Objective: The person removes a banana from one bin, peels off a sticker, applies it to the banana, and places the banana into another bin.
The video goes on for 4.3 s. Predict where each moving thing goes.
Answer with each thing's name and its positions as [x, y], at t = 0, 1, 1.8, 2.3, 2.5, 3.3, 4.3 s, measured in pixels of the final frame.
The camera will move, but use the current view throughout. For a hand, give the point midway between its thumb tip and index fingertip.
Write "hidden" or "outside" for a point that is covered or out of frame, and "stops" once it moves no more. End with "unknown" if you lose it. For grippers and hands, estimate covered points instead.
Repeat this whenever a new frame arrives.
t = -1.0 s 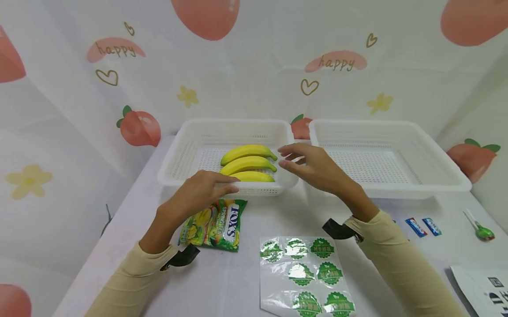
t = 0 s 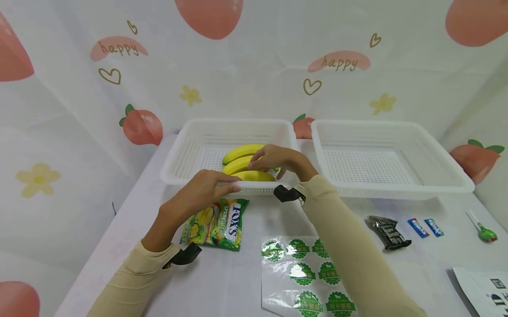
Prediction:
yellow banana: [249, 176] [249, 165] [283, 172] [299, 209] [301, 210] [302, 205] [302, 204]
left hand: [238, 186] [238, 186] [234, 186] [235, 186] [235, 186] [271, 234] [273, 242]
right hand: [247, 167] [256, 167] [301, 179] [313, 212] [313, 212] [314, 207] [304, 215]

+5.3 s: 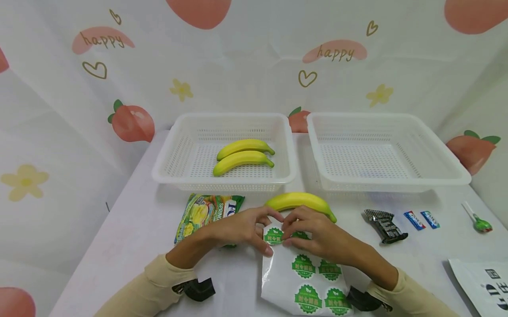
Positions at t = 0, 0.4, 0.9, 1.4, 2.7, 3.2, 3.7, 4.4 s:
round green sticker: [274, 236] [284, 231] [281, 224] [291, 213] [298, 205] [299, 207] stops
round green sticker: [300, 237] [295, 246] stops
left hand: [276, 239] [273, 250] [274, 229] [281, 217] [284, 212] [286, 212] [295, 210] [296, 212]
right hand: [283, 246] [293, 234] [293, 232] [299, 213] [306, 206] [296, 210] [297, 211] [299, 214]

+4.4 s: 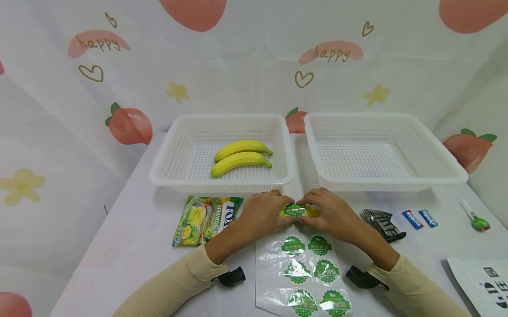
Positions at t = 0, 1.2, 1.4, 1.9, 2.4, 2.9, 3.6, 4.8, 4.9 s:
yellow banana: [297, 210] [297, 212] [300, 214] [300, 217] [334, 213] [382, 162] [363, 151] [354, 173] [354, 173]
round green sticker: [294, 210] [293, 211] [296, 212] [298, 215] [338, 213] [389, 161] [365, 149] [355, 172] [356, 172]
left hand: [294, 213] [292, 213] [303, 209] [326, 175] [327, 178] stops
right hand: [297, 215] [301, 215] [306, 218] [308, 221] [350, 216] [400, 169] [378, 155] [369, 172] [368, 170]

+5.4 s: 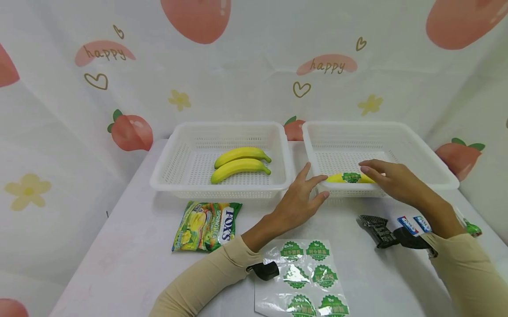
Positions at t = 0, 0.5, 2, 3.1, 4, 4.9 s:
yellow banana: [241, 166] [241, 166] [241, 166] [240, 165] [234, 159] [273, 185]
left hand: [327, 186] [324, 195] [240, 189] stops
right hand: [360, 168] [361, 180] [289, 163] [242, 159] [245, 163] [292, 190]

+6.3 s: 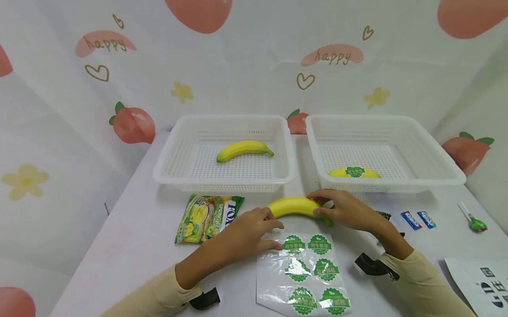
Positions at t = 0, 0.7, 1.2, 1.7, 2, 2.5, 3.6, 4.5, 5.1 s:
round green sticker: [294, 245] [294, 245] [290, 243] [288, 238] [288, 235] [291, 233] [291, 219] [297, 208] [297, 210]
sheet of green stickers: [302, 273] [302, 273] [299, 268] [295, 267] [294, 264] [295, 272] stops
left hand: [281, 240] [280, 248] [279, 245] [279, 238] [280, 233] [279, 244] [284, 220] [286, 210] [288, 214]
right hand: [309, 207] [308, 206] [306, 207] [293, 239] [290, 243] [296, 237] [299, 217] [305, 208] [303, 207]

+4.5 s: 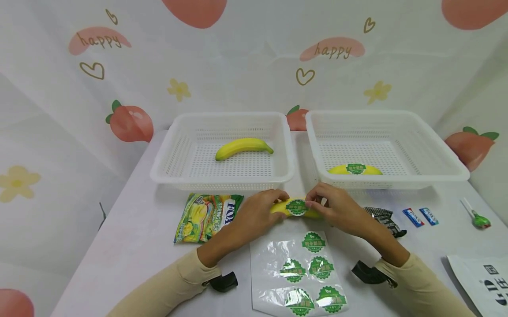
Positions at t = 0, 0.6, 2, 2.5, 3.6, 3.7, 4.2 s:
yellow banana: [296, 208] [296, 209] [297, 211] [298, 209] [299, 212] [300, 212] [305, 218]
left hand: [286, 208] [288, 213] [292, 212] [293, 212] [290, 213] [292, 211] [328, 186]
right hand: [305, 207] [303, 206] [298, 214] [301, 215] [305, 218] [308, 219] [315, 223]

